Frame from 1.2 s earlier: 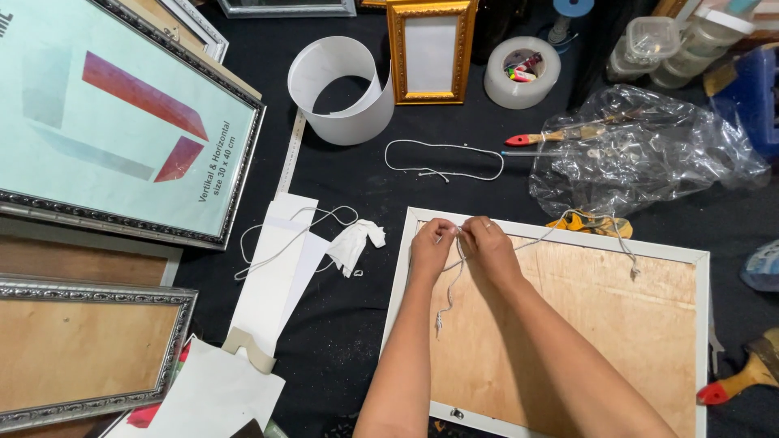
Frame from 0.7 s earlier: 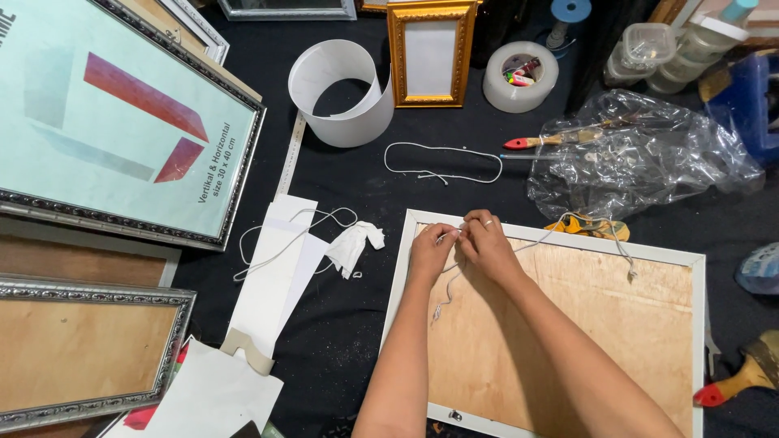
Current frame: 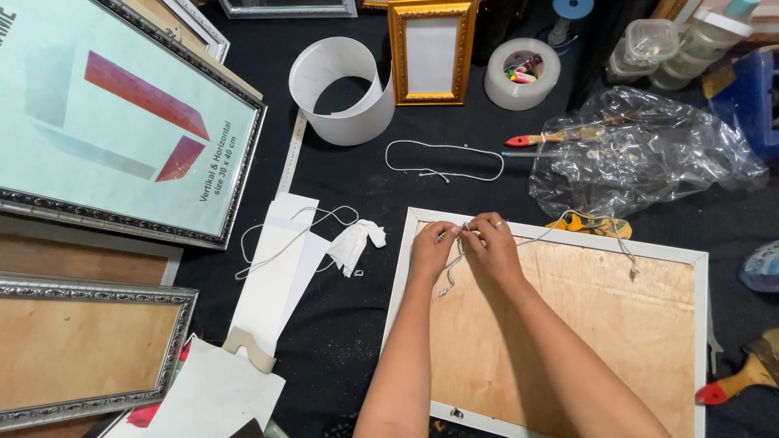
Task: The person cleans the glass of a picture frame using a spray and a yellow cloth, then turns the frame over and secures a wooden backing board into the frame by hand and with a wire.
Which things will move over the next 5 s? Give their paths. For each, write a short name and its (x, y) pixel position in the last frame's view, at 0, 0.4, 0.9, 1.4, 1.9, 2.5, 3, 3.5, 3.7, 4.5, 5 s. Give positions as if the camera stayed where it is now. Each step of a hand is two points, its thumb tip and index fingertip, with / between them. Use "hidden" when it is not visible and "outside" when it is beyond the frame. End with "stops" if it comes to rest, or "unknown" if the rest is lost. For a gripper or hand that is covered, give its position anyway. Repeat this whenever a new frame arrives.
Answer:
left hand: (456, 229)/(457, 229) (454, 229)/(457, 229) (451, 230)/(455, 229) (453, 230)/(455, 232) (451, 228)/(453, 232) (447, 231)/(453, 234) (457, 240)/(451, 247) (468, 251)/(466, 249) (469, 254)/(465, 251) (464, 260)/(458, 260) (463, 257)/(457, 257)
right hand: (465, 233)/(466, 230) (464, 289)/(478, 299) (456, 237)/(454, 228) (455, 231)/(466, 237) (465, 285)/(473, 288) (457, 236)/(458, 225) (471, 241)/(468, 234) (484, 256)/(483, 252) (447, 298)/(436, 294) (472, 248)/(472, 246) (548, 256)/(531, 276)

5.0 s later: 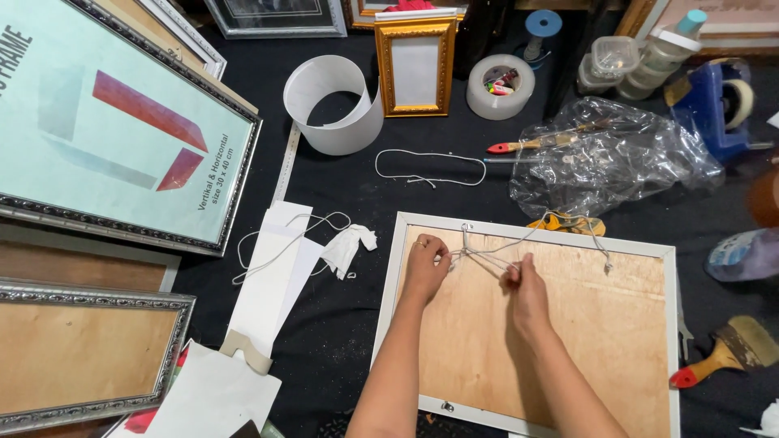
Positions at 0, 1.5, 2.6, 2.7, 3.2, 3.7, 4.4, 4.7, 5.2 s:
long grey-white hanging wire: (505, 247) (579, 393) (565, 384) (563, 367) (775, 271) (736, 311) stops
wooden backing board: (529, 328) (529, 328) (529, 328) (529, 328) (529, 328) (529, 328) (545, 329) (548, 336) (563, 333)
left hand: (451, 258)/(446, 258) outside/(587, 397) (563, 358)/(558, 349) (572, 352)/(577, 349) (499, 368)/(486, 351) (389, 344)/(369, 335) (394, 359)/(383, 343) (398, 359)/(382, 341) (397, 336)/(384, 334)
right hand: (530, 254)/(514, 274) (571, 402)/(565, 393) (570, 406)/(570, 388) (573, 396)/(570, 394) (778, 281)/(778, 291) (666, 388)/(661, 384) (668, 385)/(677, 389) (688, 383)/(694, 392) (736, 367)/(712, 389)

